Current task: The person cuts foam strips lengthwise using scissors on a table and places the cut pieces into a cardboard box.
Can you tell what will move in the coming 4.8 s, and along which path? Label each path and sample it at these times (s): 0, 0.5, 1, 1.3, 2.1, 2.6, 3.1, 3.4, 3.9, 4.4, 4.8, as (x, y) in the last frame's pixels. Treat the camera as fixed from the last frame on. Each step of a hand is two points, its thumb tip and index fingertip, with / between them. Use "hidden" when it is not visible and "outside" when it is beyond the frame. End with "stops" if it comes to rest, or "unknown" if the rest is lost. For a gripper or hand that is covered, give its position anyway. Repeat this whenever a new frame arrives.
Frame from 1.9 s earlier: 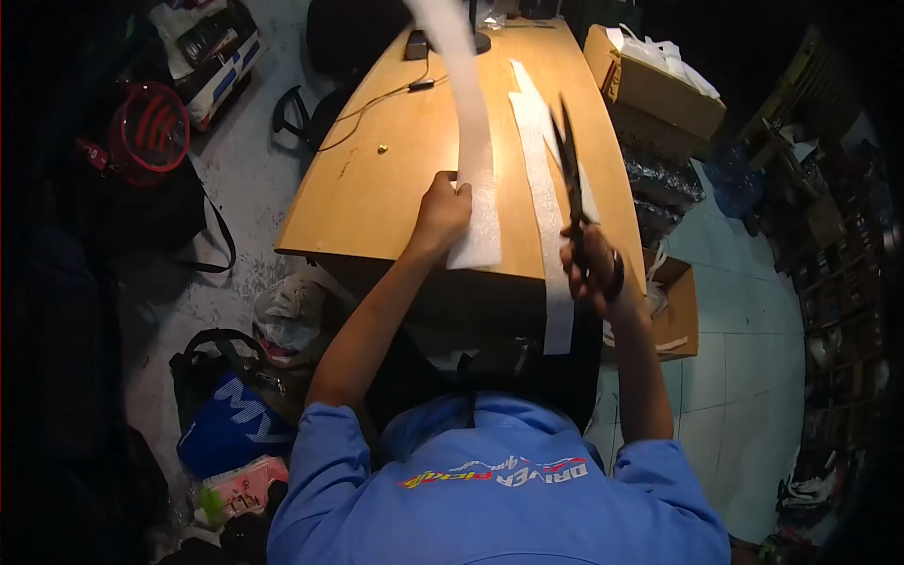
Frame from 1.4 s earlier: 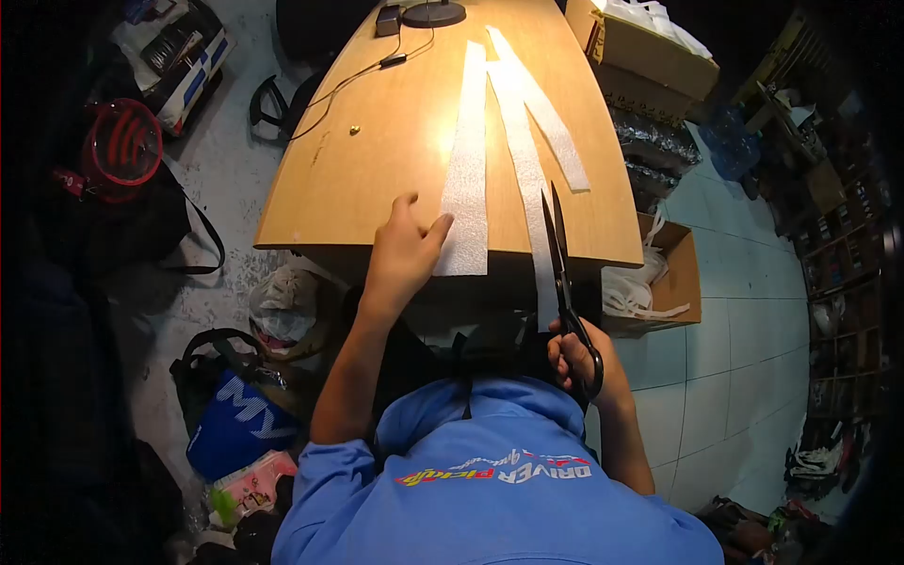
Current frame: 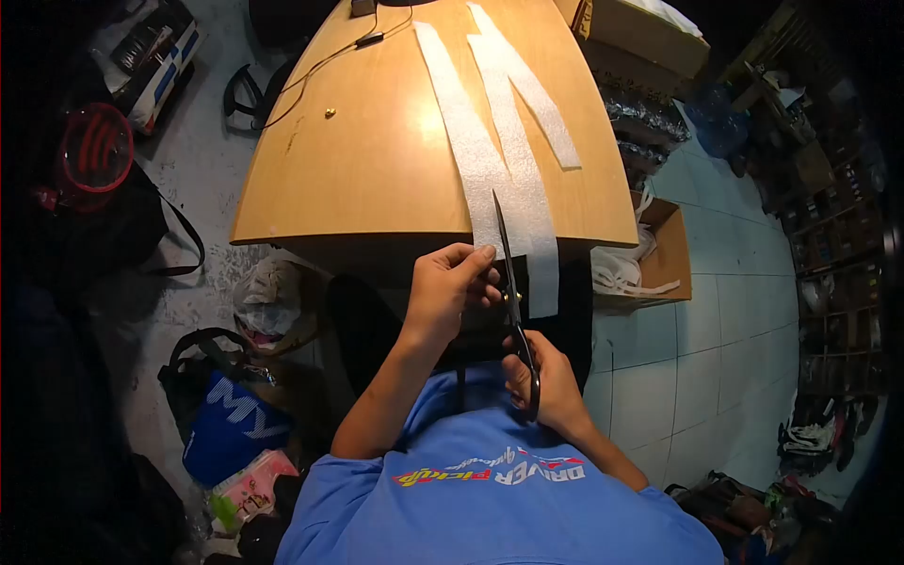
black scissors: (513, 298) (501, 297) (493, 296) (491, 296) (487, 298) (487, 293) (486, 287) (482, 281) (480, 265) (469, 269) (461, 256)
white foam strip: (468, 138) (453, 150) (441, 166) (444, 170) (430, 182) (449, 187) (434, 197) (444, 204) (451, 225) (435, 223) (436, 229)
left hand: (491, 246)/(491, 259) (466, 211)/(466, 245) (436, 209)/(440, 240) (443, 208)/(444, 233) (421, 203)/(433, 233) (438, 201)/(446, 229) (421, 197)/(433, 225) (428, 187)/(433, 212) (439, 204)/(438, 232) (406, 169)/(415, 196) (414, 177)/(419, 205)
right hand: (498, 360)/(507, 351) (486, 358)/(498, 350) (482, 356)/(493, 345) (479, 359)/(491, 344) (476, 352)/(487, 342) (475, 353)/(488, 341) (475, 344)/(492, 330) (472, 346)/(488, 327) (467, 328)/(485, 311) (461, 335)/(480, 313) (455, 315)/(474, 299)

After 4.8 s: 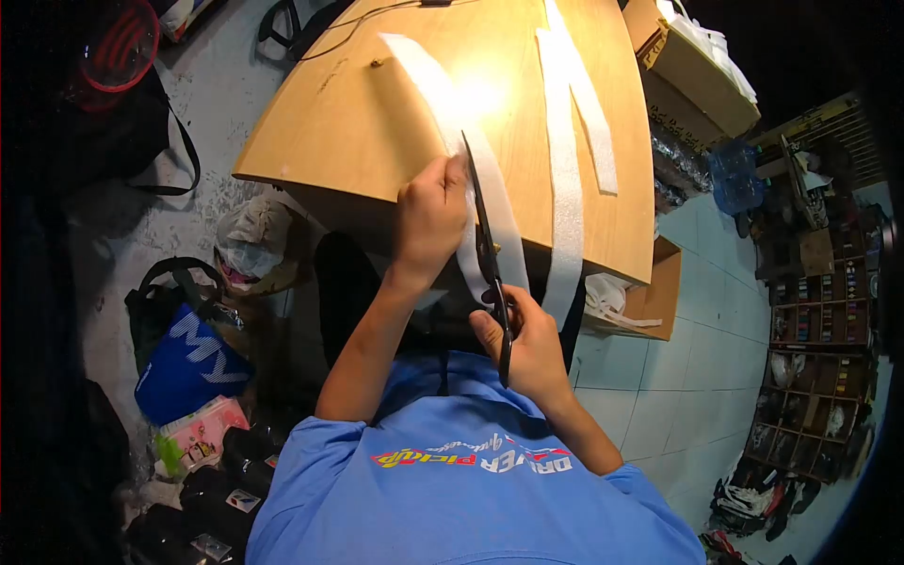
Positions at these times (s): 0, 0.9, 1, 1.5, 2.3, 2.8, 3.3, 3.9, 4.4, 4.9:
black scissors: (489, 254) (497, 247) (500, 246) (493, 241) (496, 219) (488, 214) (488, 216) (502, 195) (482, 188) (480, 174)
white foam strip: (469, 219) (467, 210) (466, 215) (465, 213) (459, 210) (465, 217) (466, 222) (476, 225) (450, 229) (448, 236)
left hand: (463, 158)/(456, 188) (465, 144)/(459, 168) (466, 147)/(455, 174) (437, 106)/(440, 137) (465, 136)/(461, 154) (440, 132)/(446, 153) (455, 103)/(451, 121) (476, 121)/(477, 132) (449, 67)/(446, 92) (449, 88)/(451, 105)
right hand: (470, 315)/(488, 300) (478, 314)/(494, 292) (479, 311)/(493, 291) (473, 310)/(496, 283) (475, 288)/(492, 272) (462, 288)/(487, 260) (461, 297)/(480, 263) (469, 274)/(494, 250) (449, 262)/(482, 244) (456, 251)/(472, 235)

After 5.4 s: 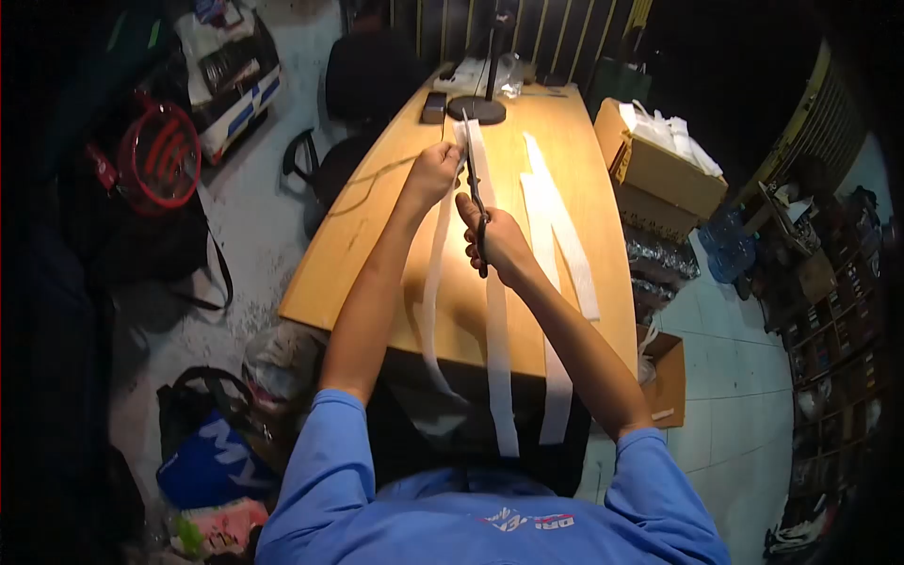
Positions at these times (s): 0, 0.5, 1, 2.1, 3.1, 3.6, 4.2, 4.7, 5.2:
black scissors: (473, 185) (486, 162) (577, 108) (521, 294) (634, 306) (589, 285) (579, 287) (575, 304) (575, 304)
white foam strip: (435, 261) (434, 250) (429, 236) (435, 259) (519, 218) (551, 202) (539, 225) (623, 173) (691, 111)
left hand: (459, 146)/(462, 160) (462, 134)/(464, 147) (502, 164)/(504, 174) (484, 227)/(482, 242) (580, 170)/(557, 176) (553, 204)/(548, 198) (560, 206)/(554, 202) (630, 150)/(616, 156) (565, 162)/(555, 159)
right hand: (457, 198)/(474, 230) (471, 166)/(486, 194) (548, 108)/(555, 115) (539, 334)/(528, 344) (654, 311)/(635, 319) (607, 283)/(623, 276) (602, 286)/(625, 268) (622, 175)/(638, 180) (686, 115)/(683, 120)

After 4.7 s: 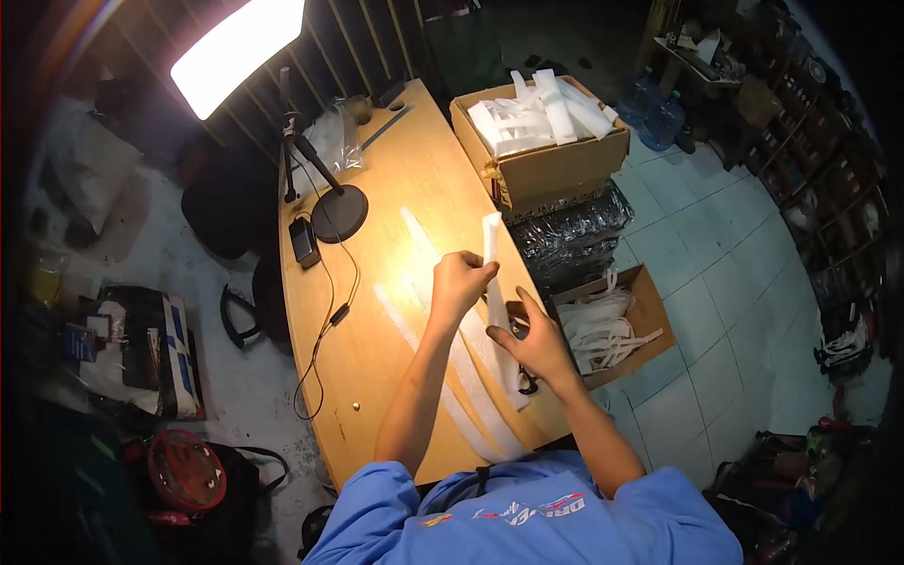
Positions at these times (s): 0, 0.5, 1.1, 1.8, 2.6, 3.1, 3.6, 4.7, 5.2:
black scissors: (520, 353) (520, 353) (520, 353) (520, 325) (527, 320) (528, 324) (499, 418) (538, 353) (540, 345)
white foam strip: (497, 304) (553, 119) (547, 107) hidden hidden hidden hidden hidden hidden
white foam strip: (441, 388) (441, 388) (441, 388) (442, 384) (405, 394) (390, 386) (400, 380) (452, 331) (449, 335)
left hand: (495, 265)/(484, 270) (441, 299)/(431, 293) (414, 395)/(407, 386) (430, 391)/(439, 376) (357, 412)/(358, 407) (377, 410)/(384, 406) (385, 397)/(394, 401) (444, 290)/(442, 293) (474, 323)/(461, 312)
right hand: (495, 327)/(517, 294) (548, 132)/(547, 137) (536, 97)/(546, 93) (509, 356)/(512, 340) (525, 372)/(537, 333) (526, 375)/(535, 365) (499, 463)/(509, 461) (523, 399)/(543, 389) (534, 382)/(554, 360)

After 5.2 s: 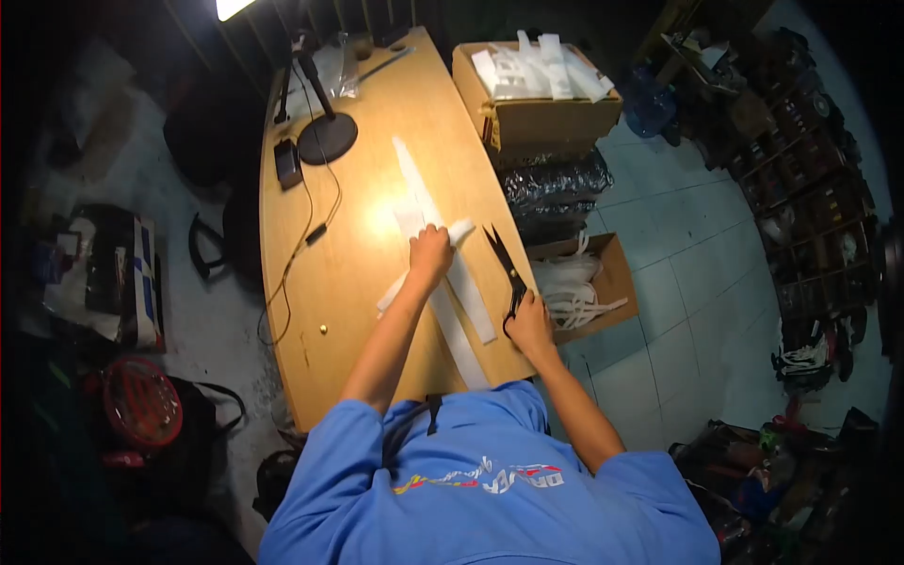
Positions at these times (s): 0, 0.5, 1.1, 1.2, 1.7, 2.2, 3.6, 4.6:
black scissors: (516, 281) (513, 286) (513, 286) (513, 286) (513, 286) (513, 286) (514, 283) (411, 340)
white foam strip: (424, 266) (441, 254) (617, 57) (617, 27) (568, 62) hidden hidden hidden
white foam strip: (448, 318) (448, 318) (448, 318) (448, 318) (448, 318) (448, 318) (388, 295) (389, 313)
left hand: (454, 250)/(442, 239) (473, 272)/(485, 249) (409, 255)/(402, 230) (406, 264)/(399, 239) (405, 268)/(399, 242) (408, 267)/(428, 243) (347, 325)/(349, 325) (357, 331)/(362, 333)
right hand: (509, 314)/(530, 295) (507, 267)/(523, 229) (629, 95)/(623, 94) (625, 69)/(619, 69) (583, 70)/(585, 83) (507, 257)/(515, 249) (510, 324)/(523, 309) (424, 363)/(437, 368)

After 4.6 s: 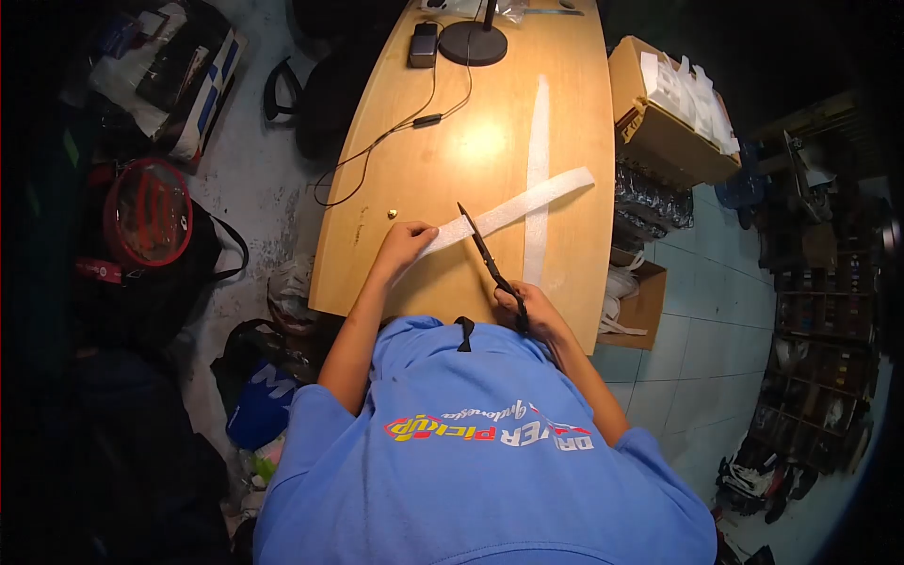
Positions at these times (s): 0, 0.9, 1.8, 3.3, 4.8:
black scissors: (490, 264) (582, 281) (577, 280) (577, 280) (539, 292)
white foam strip: (459, 230) (519, 195) (613, 155) hidden hidden
tapered white foam strip: (537, 181) (537, 181) (537, 181) (517, 224) (510, 238)
left hand: (436, 230)/(435, 236) (569, 196)/(562, 176) (584, 208)/(616, 182) (513, 213)/(534, 179) (493, 236)/(491, 232)
right hand: (497, 292)/(503, 303) (559, 310)/(592, 298) (659, 195)/(659, 193) (554, 242)/(550, 224) (543, 318)/(535, 315)

